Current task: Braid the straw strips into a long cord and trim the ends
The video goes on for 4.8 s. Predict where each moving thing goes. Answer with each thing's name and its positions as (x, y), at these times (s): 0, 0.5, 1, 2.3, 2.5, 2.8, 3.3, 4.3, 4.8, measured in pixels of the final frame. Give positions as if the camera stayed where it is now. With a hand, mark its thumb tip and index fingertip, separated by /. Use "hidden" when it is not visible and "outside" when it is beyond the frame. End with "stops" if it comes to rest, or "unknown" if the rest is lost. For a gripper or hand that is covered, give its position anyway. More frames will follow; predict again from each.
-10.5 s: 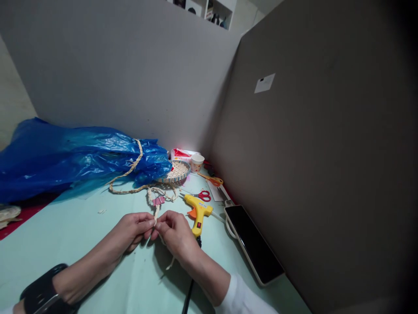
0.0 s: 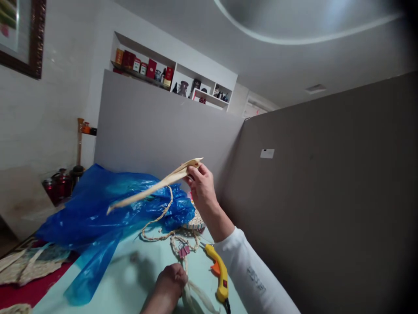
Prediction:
braided straw cord: (184, 261) (183, 262) (182, 264) (189, 274) (190, 275) (191, 281) (193, 285) (197, 247) (193, 247)
wide straw husk: (160, 185) (146, 220) (178, 236) (182, 245) (180, 244) (180, 246) (180, 240) stops
left hand: (192, 269)/(187, 280) (182, 276)/(185, 282) (186, 274)/(183, 282) unknown
right hand: (187, 168)/(185, 165) (157, 220)/(164, 217) (213, 249)/(203, 248) (189, 280)/(192, 282) (195, 270)/(194, 277) (204, 256)/(202, 270) (198, 267)/(199, 270) (194, 283)/(194, 273) (195, 282)/(193, 278)

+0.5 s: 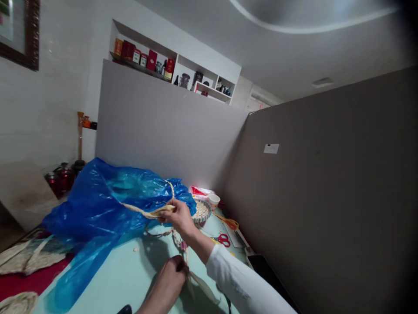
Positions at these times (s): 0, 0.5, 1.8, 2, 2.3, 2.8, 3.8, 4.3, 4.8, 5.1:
braided straw cord: (185, 255) (184, 256) (191, 266) (192, 267) (193, 273) (195, 276) (199, 240) (195, 241) (179, 246) (180, 247)
wide straw husk: (148, 214) (170, 228) (178, 238) (175, 237) (176, 238) (176, 232) (178, 231) (178, 231) (185, 235) (187, 236)
right hand: (159, 214)/(166, 210) (215, 242)/(206, 242) (191, 272)/(194, 273) (197, 263)/(196, 269) (206, 249)/(204, 262) (199, 259)/(201, 262) (196, 275)/(196, 265) (197, 274)/(195, 270) unknown

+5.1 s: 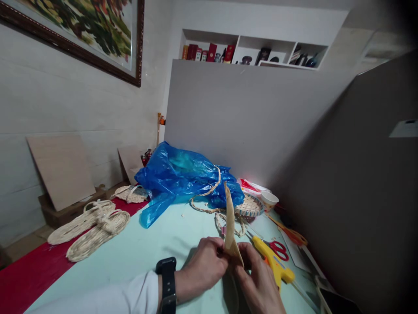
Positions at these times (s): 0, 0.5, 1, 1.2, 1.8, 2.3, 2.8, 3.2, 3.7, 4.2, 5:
braided straw cord: (221, 229) (237, 228) (225, 239) (225, 239) (230, 243) (229, 242) (230, 242) (230, 242) (231, 241) (228, 243) (232, 242)
wide straw husk: (230, 222) (228, 226) (215, 246) (314, 243) (388, 251) (310, 260) stops
thin straw strip: hidden hidden hidden hidden (213, 219) (210, 215) (205, 215) (205, 215) (206, 214) (262, 215) (217, 261)
left hand: (228, 263)/(237, 260) (229, 264)/(234, 266) (233, 247)/(229, 250) (231, 254)/(223, 261) (234, 257)/(228, 262) (235, 255)/(228, 260) (236, 253)/(225, 262) (237, 251)/(226, 258) (239, 253)/(226, 257) (236, 247)/(229, 242) (239, 251)/(228, 248)
right hand: (234, 258)/(231, 257) (233, 257)/(229, 259) (255, 252)/(248, 253) (400, 255)/(388, 251) (409, 265)/(377, 246) (243, 268)/(243, 269) (252, 277)/(237, 256) (228, 265)/(233, 265) (228, 263)/(233, 262) (321, 246)/(333, 259) (237, 261)/(235, 264)

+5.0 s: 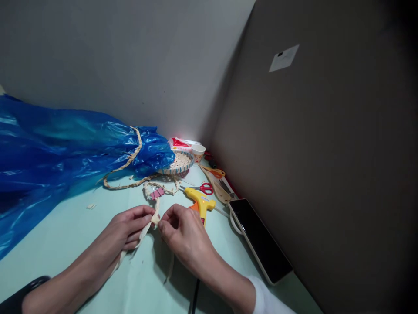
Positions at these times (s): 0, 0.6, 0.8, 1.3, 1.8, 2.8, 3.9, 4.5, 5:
thin straw strip: (139, 239) (124, 253) (124, 254) (124, 254) (162, 235) (138, 258) (141, 261) (135, 269) (140, 250)
left hand: (161, 216)/(155, 215) (162, 219)/(155, 216) (163, 220)/(156, 216) (161, 219)/(156, 214) (161, 217)/(157, 216) (160, 222)/(156, 216) (158, 230)/(153, 228) (150, 222)/(152, 229) unknown
right hand: (164, 223)/(162, 228) (161, 224)/(163, 226) (162, 224)/(163, 227) (159, 223)/(159, 230) (169, 221)/(165, 227) (155, 223)/(159, 208) (162, 233)/(159, 231) (156, 223)/(161, 241) (158, 225)/(168, 239)

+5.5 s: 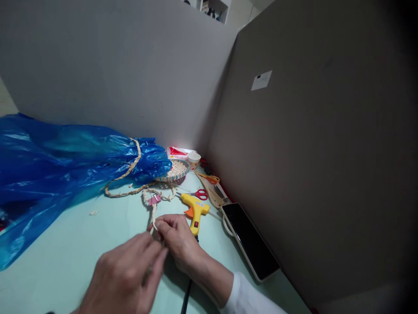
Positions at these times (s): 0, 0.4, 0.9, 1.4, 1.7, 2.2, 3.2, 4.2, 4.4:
thin straw strip: (155, 229) (167, 250) (165, 254) (163, 252) (163, 252) (164, 251) (160, 255) (154, 231) (153, 231)
left hand: (158, 246)/(161, 252) (162, 230)/(154, 229) (164, 221)/(148, 232) (160, 222)/(151, 235) (161, 222)/(153, 234) (160, 220)/(154, 230) (161, 221)/(152, 234) (157, 225)/(146, 233) (159, 225)/(147, 236)
right hand: (156, 226)/(155, 239) (158, 222)/(158, 237) (162, 222)/(159, 218) (164, 226)/(159, 230) (166, 225)/(158, 230) (170, 214)/(164, 216) (163, 224)/(163, 227) (153, 256)/(145, 240) (146, 252)/(144, 242)

